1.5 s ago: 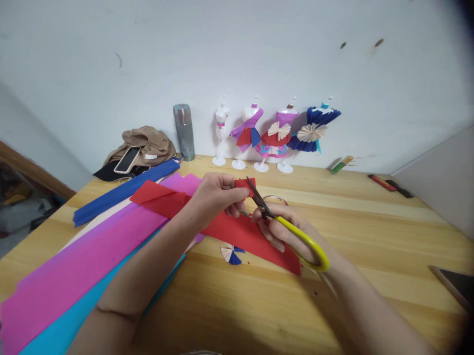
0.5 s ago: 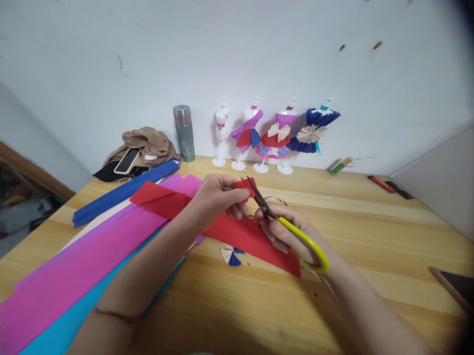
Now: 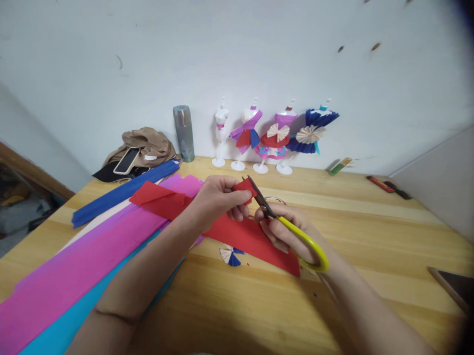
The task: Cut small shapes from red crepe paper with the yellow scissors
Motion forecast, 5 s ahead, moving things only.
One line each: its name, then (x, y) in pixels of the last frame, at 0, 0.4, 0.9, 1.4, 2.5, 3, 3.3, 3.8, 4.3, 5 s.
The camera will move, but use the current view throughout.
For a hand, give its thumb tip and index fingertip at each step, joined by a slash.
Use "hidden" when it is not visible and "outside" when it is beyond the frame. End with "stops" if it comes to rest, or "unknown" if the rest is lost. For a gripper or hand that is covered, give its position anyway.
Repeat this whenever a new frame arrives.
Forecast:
small piece of red crepe paper: (246, 188) (249, 191) (253, 191) (254, 192) (253, 195) (254, 196) (254, 197) (253, 197) (253, 198) (252, 203)

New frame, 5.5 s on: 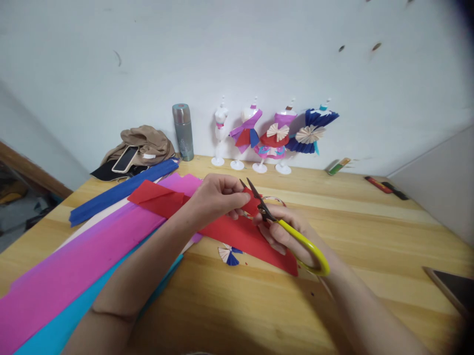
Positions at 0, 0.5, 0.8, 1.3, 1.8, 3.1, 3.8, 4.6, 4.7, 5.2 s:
small piece of red crepe paper: (251, 202) (249, 200) (246, 198) (244, 199) (247, 193) (244, 189) (244, 188) stops
left hand: (251, 198)/(243, 204) (250, 196)/(242, 201) (248, 191)/(242, 197) (247, 192)/(242, 198) (255, 192)/(251, 203) (245, 190)/(243, 199) (245, 186)/(241, 194) (247, 183)/(241, 191) stops

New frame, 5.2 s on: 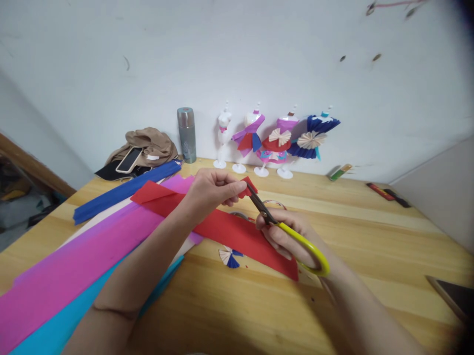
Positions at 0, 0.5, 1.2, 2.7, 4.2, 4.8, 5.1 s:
small piece of red crepe paper: (247, 187) (248, 188) (247, 191) (250, 196) (254, 199) stops
left hand: (247, 185)/(241, 194) (251, 192)/(243, 199) (251, 194)/(246, 200) (253, 194)/(247, 203) (258, 202)/(250, 210) (259, 201)/(252, 206) (259, 199)/(252, 205)

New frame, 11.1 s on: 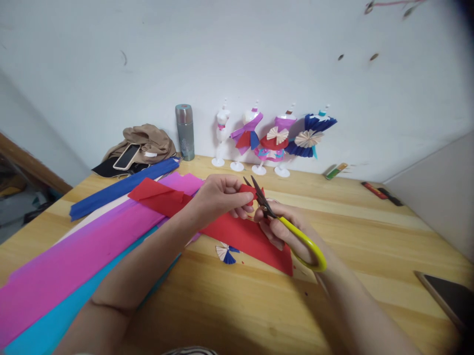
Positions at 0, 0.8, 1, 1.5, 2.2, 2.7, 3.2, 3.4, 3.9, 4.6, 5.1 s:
left hand: (255, 197)/(249, 201) (253, 197)/(248, 203) (253, 197)/(248, 202) (252, 197)/(245, 200) (250, 194)/(243, 198) (248, 192)/(240, 196) (249, 194)/(241, 198) (251, 197)/(244, 201) (249, 197)/(244, 202) (247, 190)/(240, 196) (249, 186)/(239, 192)

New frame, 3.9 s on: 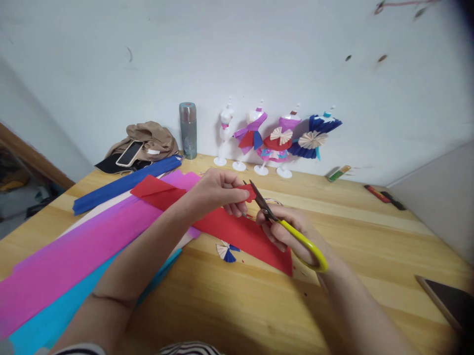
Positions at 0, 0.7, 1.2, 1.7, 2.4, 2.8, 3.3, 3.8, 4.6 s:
left hand: (252, 196)/(246, 201) (250, 189)/(243, 195) (252, 185)/(242, 191) (251, 186)/(244, 194) (253, 190)/(243, 196) (256, 188)/(247, 195) (256, 191)/(249, 201) stops

